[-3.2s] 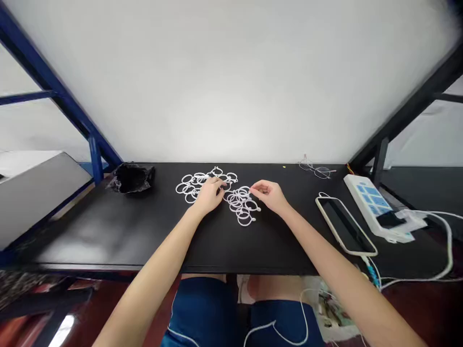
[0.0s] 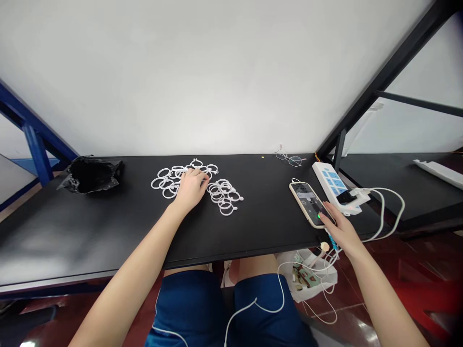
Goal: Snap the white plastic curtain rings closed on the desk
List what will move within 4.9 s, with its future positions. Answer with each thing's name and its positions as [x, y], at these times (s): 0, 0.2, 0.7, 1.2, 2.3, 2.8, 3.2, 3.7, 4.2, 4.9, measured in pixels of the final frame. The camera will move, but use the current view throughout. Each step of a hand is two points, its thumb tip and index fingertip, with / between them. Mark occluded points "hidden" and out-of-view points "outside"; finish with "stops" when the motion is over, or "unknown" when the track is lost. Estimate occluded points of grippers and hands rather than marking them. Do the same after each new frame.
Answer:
white plastic curtain ring: hidden hidden hidden hidden [230, 181] [227, 184] [226, 184] [242, 179] [240, 190] [241, 191]
left hand: [208, 179]/[209, 182] [207, 179]/[209, 182] [207, 179]/[209, 181] [208, 177]/[210, 180] [230, 185]/[229, 188] [234, 190]/[235, 182] [233, 192]/[234, 184] [211, 173]/[210, 168] [187, 181]/[193, 181] [190, 179]/[196, 179]
right hand: [318, 213]/[321, 201] [318, 212]/[321, 202] [318, 213]/[321, 202] [327, 204]/[329, 196] [230, 171]/[228, 182] [231, 177]/[225, 183] [230, 179]/[226, 184] [240, 168]/[240, 177] [236, 181]/[240, 188] [238, 177]/[240, 184]

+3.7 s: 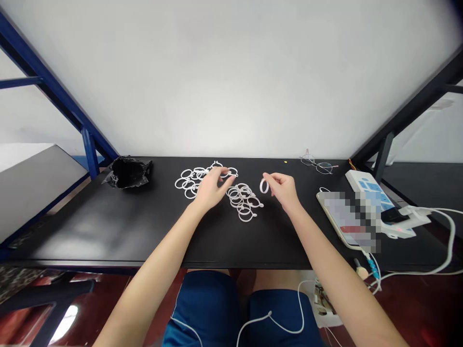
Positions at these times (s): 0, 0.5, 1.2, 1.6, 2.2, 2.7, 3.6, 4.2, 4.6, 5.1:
white plastic curtain ring: [264, 186] [261, 197] [262, 197] [262, 197] hidden hidden hidden hidden hidden hidden
white plastic curtain ring: hidden hidden [213, 187] [226, 178] [241, 190] [241, 194] [243, 188] hidden hidden hidden
white plastic curtain ring: hidden hidden hidden hidden [203, 192] [203, 192] [203, 192] [209, 190] [212, 189] [216, 188]
left hand: [232, 178]/[231, 172] [207, 184]/[213, 184] [210, 181]/[216, 182] [225, 175]/[223, 175] [243, 181]/[241, 189] [245, 182]/[238, 194] [239, 181]/[238, 189] [218, 182]/[223, 180] [203, 187]/[209, 182] [212, 184]/[215, 182]
right hand: [263, 173]/[262, 183] [256, 187]/[260, 194] [259, 183]/[260, 190] [258, 179]/[258, 183] [244, 190]/[244, 185] [241, 198]/[239, 198] [247, 189]/[245, 190] [252, 186]/[250, 189] [252, 186]/[249, 185] [251, 187]/[248, 186]

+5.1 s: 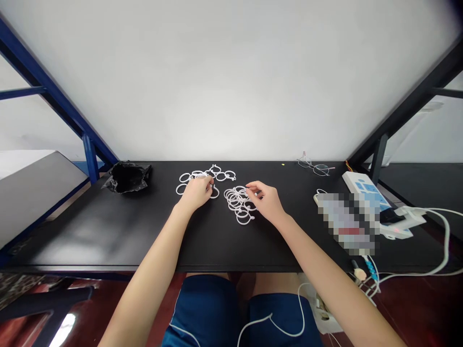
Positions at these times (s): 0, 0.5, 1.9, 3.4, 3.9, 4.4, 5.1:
white plastic curtain ring: [213, 192] [239, 195] [242, 194] [246, 182] stops
white plastic curtain ring: hidden hidden hidden hidden [211, 175] [209, 176] [222, 183]
left hand: [210, 188]/[213, 186] [240, 195]/[232, 195] [245, 205]/[246, 194] [209, 192]/[211, 192] [214, 175]/[218, 177] [213, 174]/[214, 182] [221, 173]/[226, 177]

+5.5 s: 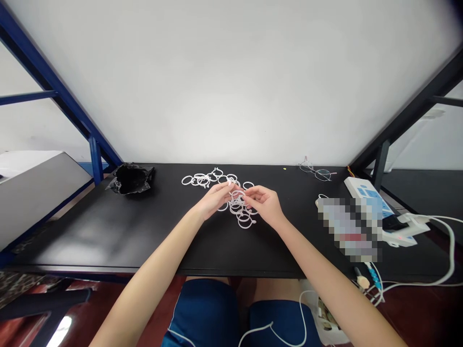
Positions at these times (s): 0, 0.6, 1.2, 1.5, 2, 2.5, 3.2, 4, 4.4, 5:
white plastic curtain ring: [231, 186] [215, 186] [204, 174] [208, 175] [224, 179] [235, 186] [242, 197] stops
white plastic curtain ring: [221, 205] [221, 205] [214, 199] [211, 196] hidden hidden [213, 196] stops
left hand: [235, 183]/[240, 191] [219, 189]/[211, 191] [209, 171]/[209, 178] [208, 168]/[210, 178] [224, 175]/[225, 181] [236, 187]/[235, 190] [241, 193]/[237, 204] [236, 192]/[233, 205] [239, 194]/[231, 206] [240, 193]/[237, 201]
right hand: [242, 197]/[246, 196] [247, 194]/[249, 193] [211, 207]/[206, 209] [221, 198]/[218, 202] [261, 188]/[250, 187] [253, 184]/[252, 188] [245, 191]/[248, 207] [240, 195]/[248, 208] stops

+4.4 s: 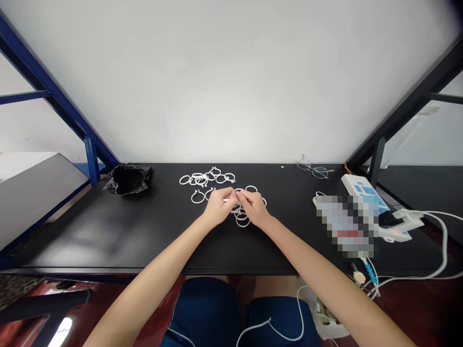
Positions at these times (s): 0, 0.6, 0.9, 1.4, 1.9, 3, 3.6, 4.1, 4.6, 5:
white plastic curtain ring: [236, 196] [238, 195] [246, 185] hidden hidden hidden hidden hidden hidden hidden
white plastic curtain ring: [211, 196] [211, 196] [214, 193] [220, 189] [236, 191] [235, 193] [231, 191] [231, 192] [230, 193] [236, 189]
left hand: [236, 193]/[229, 205] [237, 191]/[235, 200] [214, 187]/[216, 184] [218, 186]/[219, 182] [240, 199]/[242, 187] [237, 203]/[239, 189] [230, 181]/[234, 179] [231, 180]/[236, 188] [231, 181]/[236, 188] [234, 182]/[237, 183]
right hand: [238, 193]/[245, 206] [239, 192]/[247, 203] [250, 182]/[257, 193] [248, 182]/[254, 190] [240, 189]/[241, 188] [242, 194]/[244, 189] [233, 193]/[234, 190] [228, 199]/[227, 204] [228, 200]/[228, 207] [236, 188]/[237, 188]

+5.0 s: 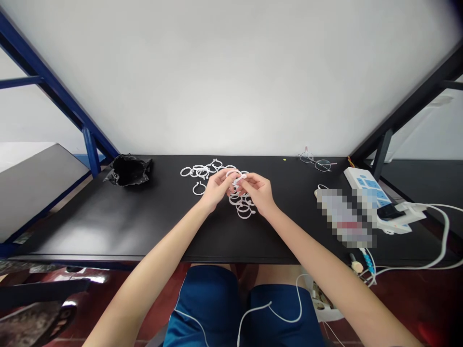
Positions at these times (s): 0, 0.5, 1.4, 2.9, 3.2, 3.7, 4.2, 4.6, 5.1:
white plastic curtain ring: [239, 179] [235, 220] stops
white plastic curtain ring: [199, 189] [199, 189] [207, 193] [239, 186] [241, 188] [239, 198] [239, 188] [229, 204] [229, 204]
left hand: [237, 174]/[239, 174] [236, 176]/[232, 177] [207, 187]/[204, 191] [247, 194]/[245, 183] [243, 190]/[243, 193] [241, 204]/[232, 209] [238, 190]/[239, 187] [213, 170]/[212, 165] [208, 178]/[212, 171]
right hand: [239, 180]/[239, 180] [248, 172]/[248, 174] [258, 168]/[257, 170] [242, 179]/[246, 183] [241, 181]/[246, 188] [237, 198]/[244, 209] [242, 185]/[246, 197] [250, 174]/[252, 184] [249, 175]/[250, 183]

